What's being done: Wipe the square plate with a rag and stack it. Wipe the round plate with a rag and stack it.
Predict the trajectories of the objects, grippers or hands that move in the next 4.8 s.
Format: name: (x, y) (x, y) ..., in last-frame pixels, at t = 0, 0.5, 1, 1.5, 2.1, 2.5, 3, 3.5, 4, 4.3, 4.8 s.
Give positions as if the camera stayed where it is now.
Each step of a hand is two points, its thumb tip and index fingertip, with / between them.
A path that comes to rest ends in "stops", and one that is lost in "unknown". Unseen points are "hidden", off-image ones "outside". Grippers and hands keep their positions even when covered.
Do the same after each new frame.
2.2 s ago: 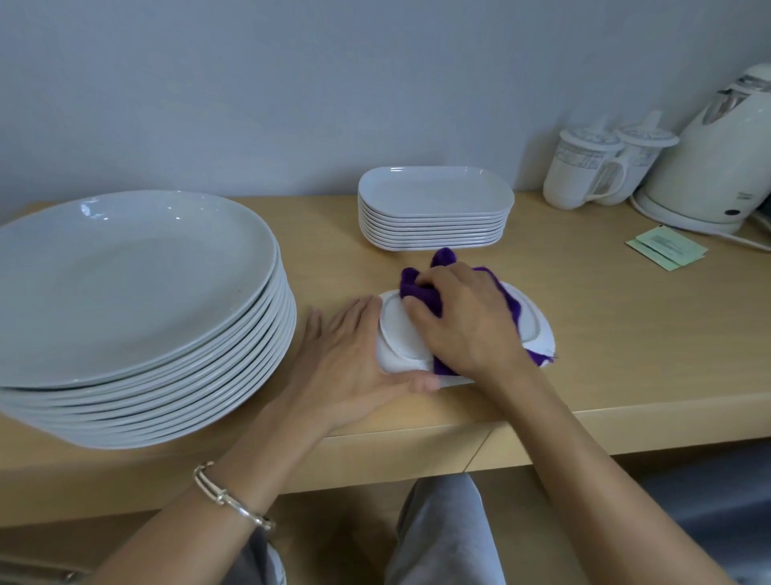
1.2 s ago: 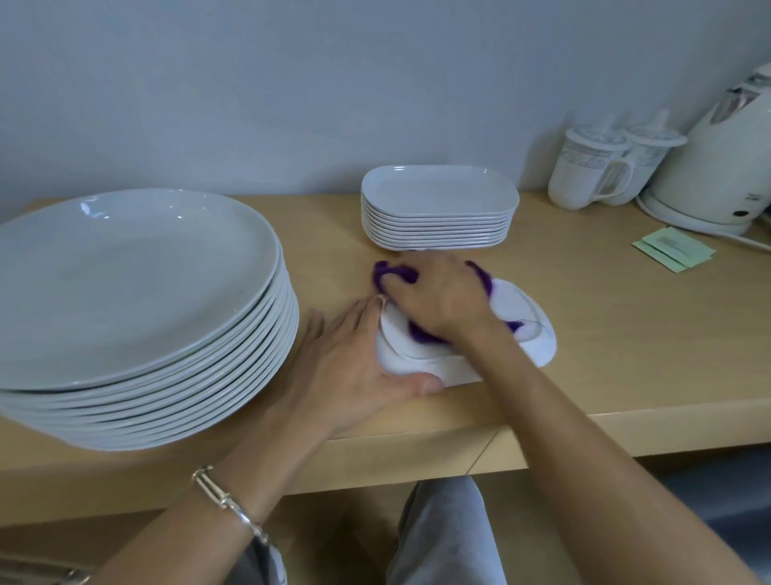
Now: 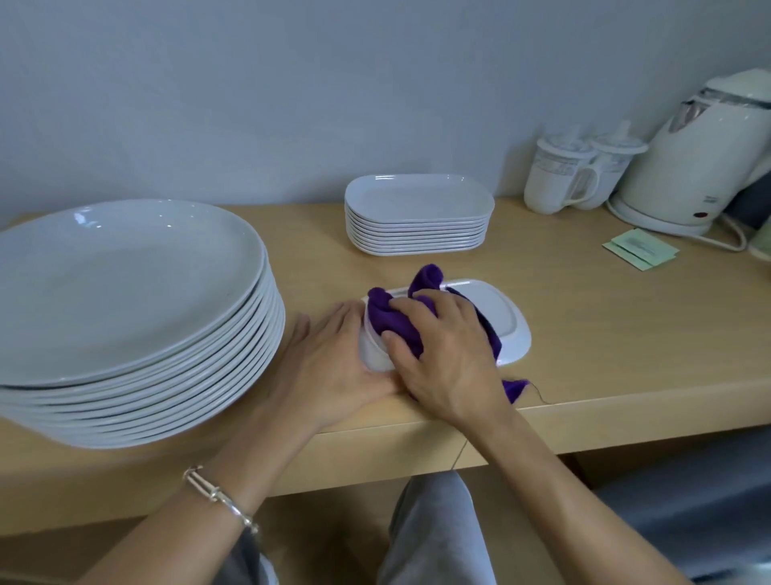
purple rag: (407, 314) (486, 320) (594, 228) (464, 285) (464, 288) (465, 285) (252, 260) (215, 253) (234, 251) (327, 244) (345, 230)
white rounded square plate: (446, 326) (430, 366) (446, 267) (424, 175) (428, 191) (398, 187) stops
white round plate: (118, 291) (118, 291) (118, 291) (118, 291) (118, 291) (118, 291) (118, 291) (108, 285) (136, 285) (251, 268) (305, 262)
stack of white round plates: (133, 364) (133, 364) (133, 364) (133, 364) (133, 364) (133, 364) (133, 364) (148, 354) (177, 354) (274, 336) (321, 330)
left hand: (419, 373)/(386, 318) (423, 433)/(367, 335) (370, 264)/(346, 261) (368, 171)/(379, 196) (371, 185)/(352, 208) (403, 183)/(364, 195) (52, 205)/(37, 184) outside/(61, 275) (4, 257)/(79, 269) (131, 240)/(183, 257) (192, 224)/(227, 212)
right hand: (390, 330)/(394, 305) (470, 320)/(475, 292) (584, 209)/(591, 181) (454, 289)/(454, 274) (453, 287)/(455, 269) (454, 287)/(454, 282) (226, 203)/(202, 199) (188, 254)/(178, 258) (210, 252)/(207, 256) (307, 239)/(303, 243) (321, 218)/(351, 194)

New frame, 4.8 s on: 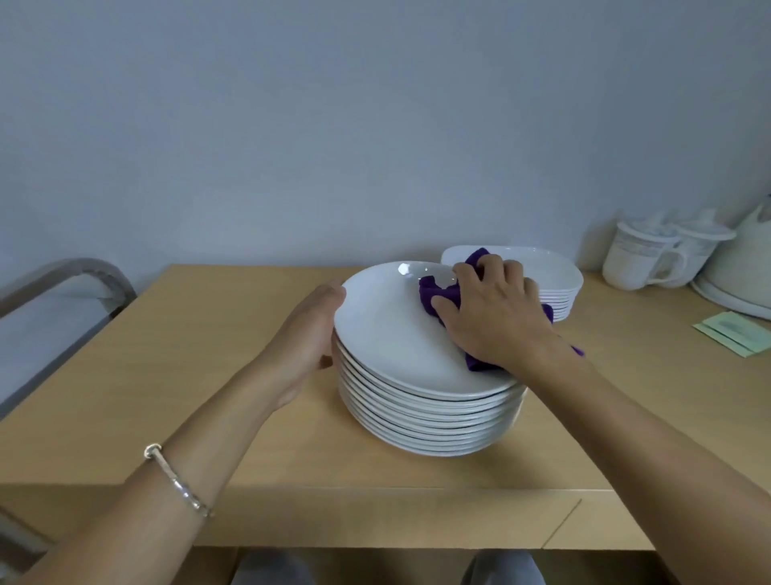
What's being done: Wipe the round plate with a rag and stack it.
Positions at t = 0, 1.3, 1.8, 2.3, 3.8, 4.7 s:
purple rag: (455, 302) (400, 353) (445, 313) (485, 351) (549, 245) (369, 270)
white round plate: (428, 328) (440, 327) (429, 330) (433, 329) (447, 317) (416, 308)
stack of white round plates: (429, 388) (435, 407) stops
left hand: (341, 291)/(369, 284) (337, 292)/(378, 293) (337, 292)/(381, 284) (333, 291)/(352, 307) (465, 346)/(436, 359) (340, 236)/(368, 242)
right hand: (439, 291)/(461, 271) (356, 322)/(361, 315) (408, 283)/(419, 270) (463, 359)/(451, 348) (518, 212)/(520, 199) (357, 241)/(344, 223)

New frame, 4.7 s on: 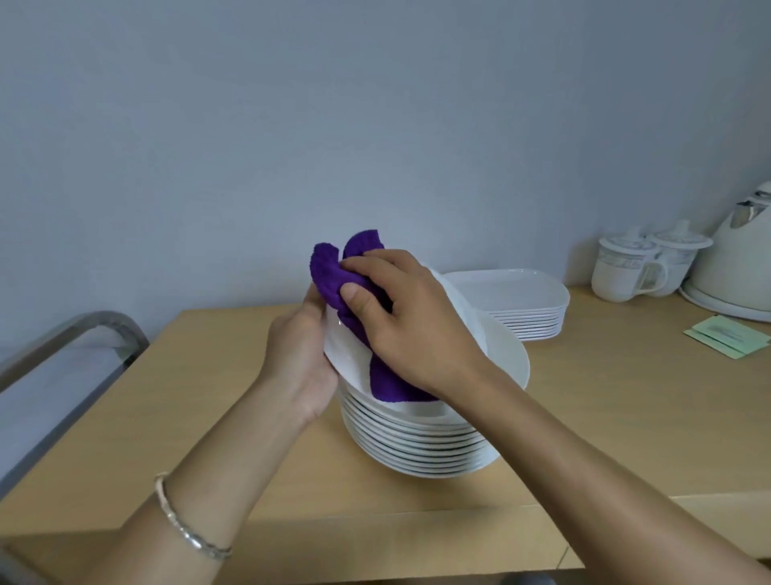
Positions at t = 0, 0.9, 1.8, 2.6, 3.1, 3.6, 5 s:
purple rag: (359, 308) (440, 315) (426, 292) (394, 332) (338, 324) (413, 363) (447, 343)
white round plate: (406, 338) (406, 344) (406, 342) (407, 349) (391, 350) (394, 348) (399, 348)
left hand: (332, 277)/(359, 280) (395, 391)/(358, 299) (401, 393)/(362, 288) (408, 406)/(340, 289) (386, 419)/(292, 272) (381, 411)/(308, 276) (359, 333)/(319, 281)
right hand: (346, 283)/(335, 266) (406, 286)/(400, 281) (374, 247)/(376, 256) (384, 341)/(376, 320) (321, 316)/(316, 310) (407, 382)/(387, 362) (422, 332)/(410, 315)

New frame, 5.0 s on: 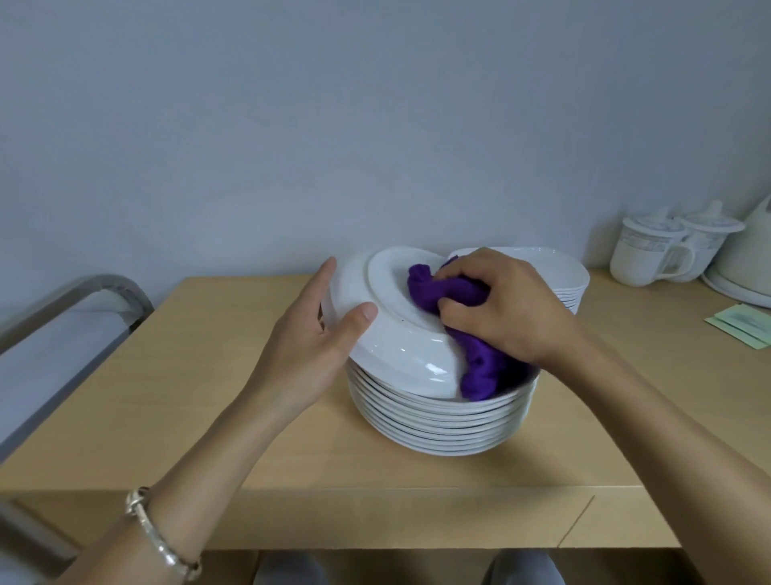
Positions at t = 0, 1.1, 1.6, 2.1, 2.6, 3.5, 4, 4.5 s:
purple rag: (464, 320) (395, 296) (463, 275) (514, 279) (449, 355) (449, 359) (425, 360) (399, 310)
white round plate: (412, 322) (411, 322) (418, 314) (403, 247) (291, 229) (294, 312) stops
white round plate: (464, 402) (464, 402) (464, 402) (464, 402) (464, 402) (464, 402) (431, 337) (441, 349)
left hand: (373, 304)/(330, 249) (374, 306)/(380, 279) (371, 302)/(380, 280) (359, 216)/(378, 189) (300, 264)/(303, 252) (321, 354)/(321, 338) (399, 365)/(376, 302) unknown
right hand: (437, 307)/(426, 289) (353, 255)/(350, 257) (424, 230)/(429, 238) (497, 206)/(496, 214) (406, 311)/(409, 314) (402, 326)/(407, 319) (427, 371)/(395, 345) (401, 299)/(378, 283)

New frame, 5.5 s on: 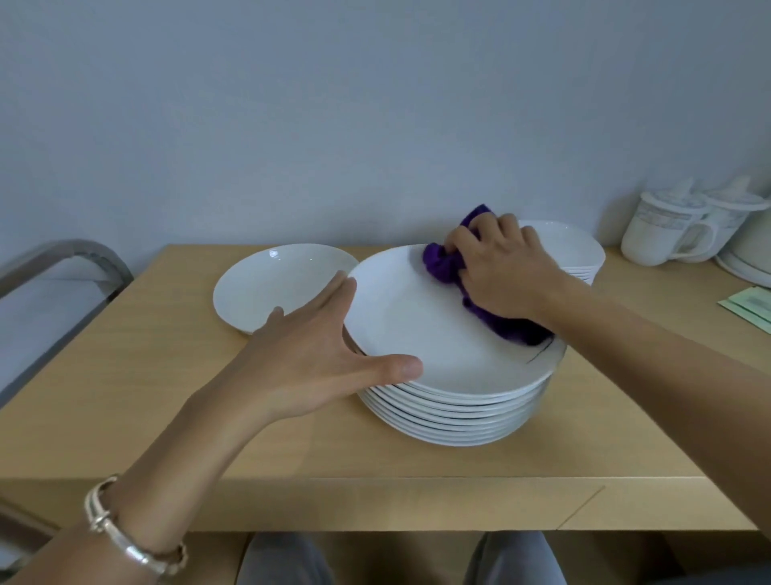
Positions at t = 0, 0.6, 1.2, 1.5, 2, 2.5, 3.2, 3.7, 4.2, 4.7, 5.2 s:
purple rag: (476, 289) (416, 343) (425, 340) (400, 327) (528, 296) (407, 332) (505, 295) (570, 277) (612, 193) (494, 298) (405, 312)
white round plate: (452, 322) (457, 319) (458, 317) (462, 318) (453, 321) (462, 327) (453, 323) (468, 329) (483, 205) (460, 314) (443, 340)
left hand: (428, 358)/(367, 289) (423, 368)/(377, 281) (424, 370)/(370, 294) (424, 373)/(381, 281) (423, 372)/(361, 273) (421, 378)/(359, 270) (430, 369)/(362, 279) (480, 383)/(463, 383) (390, 125)/(408, 164) (345, 267)/(381, 259) (436, 402)/(389, 306)
right hand: (465, 261)/(452, 235) (375, 312)/(361, 292) (412, 342)/(397, 314) (377, 303)/(362, 275) (512, 265)/(504, 251) (382, 340)/(364, 298) (494, 289)/(487, 286) (559, 232)/(539, 208) (626, 132)/(642, 69) (465, 229)/(450, 222) (382, 295)/(362, 274)

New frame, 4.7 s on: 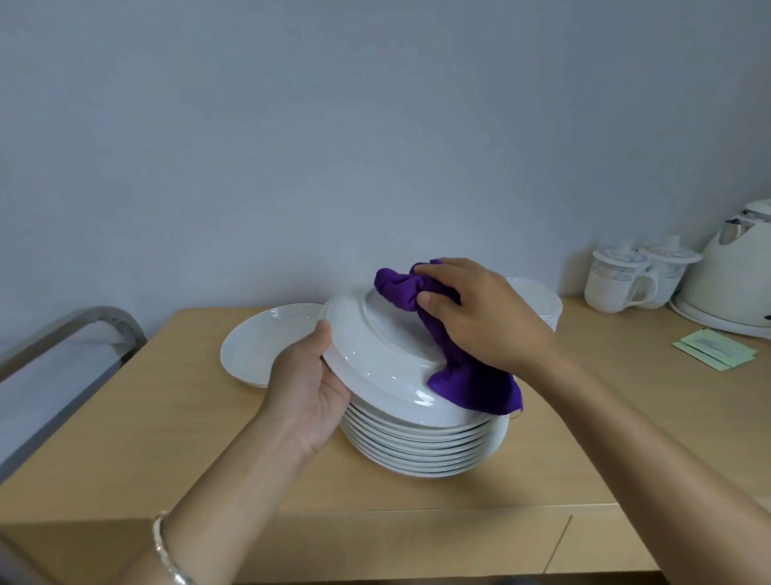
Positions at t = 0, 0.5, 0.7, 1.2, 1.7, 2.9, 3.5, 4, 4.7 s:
purple rag: (452, 344) (380, 357) (426, 357) (430, 355) (435, 375) (441, 363) (387, 314) (464, 364) (357, 336)
white round plate: (412, 355) (409, 378) (409, 376) (403, 368) (408, 370) (396, 368) (404, 366) (395, 361) (400, 373)
left hand: (332, 323)/(361, 315) (405, 432)/(369, 354) (398, 435)/(360, 357) (410, 419)/(370, 310) (414, 418)/(357, 315) (397, 419)/(357, 345) (401, 408)/(349, 344) (397, 398)/(359, 340) (364, 382)/(354, 324)
right hand: (424, 290)/(415, 284) (360, 344)/(345, 328) (378, 316)/(369, 305) (389, 322)/(379, 307) (385, 335)/(371, 321) (398, 311)/(386, 308) (335, 283)/(338, 285) (457, 329)/(446, 315) (323, 278)/(329, 277)

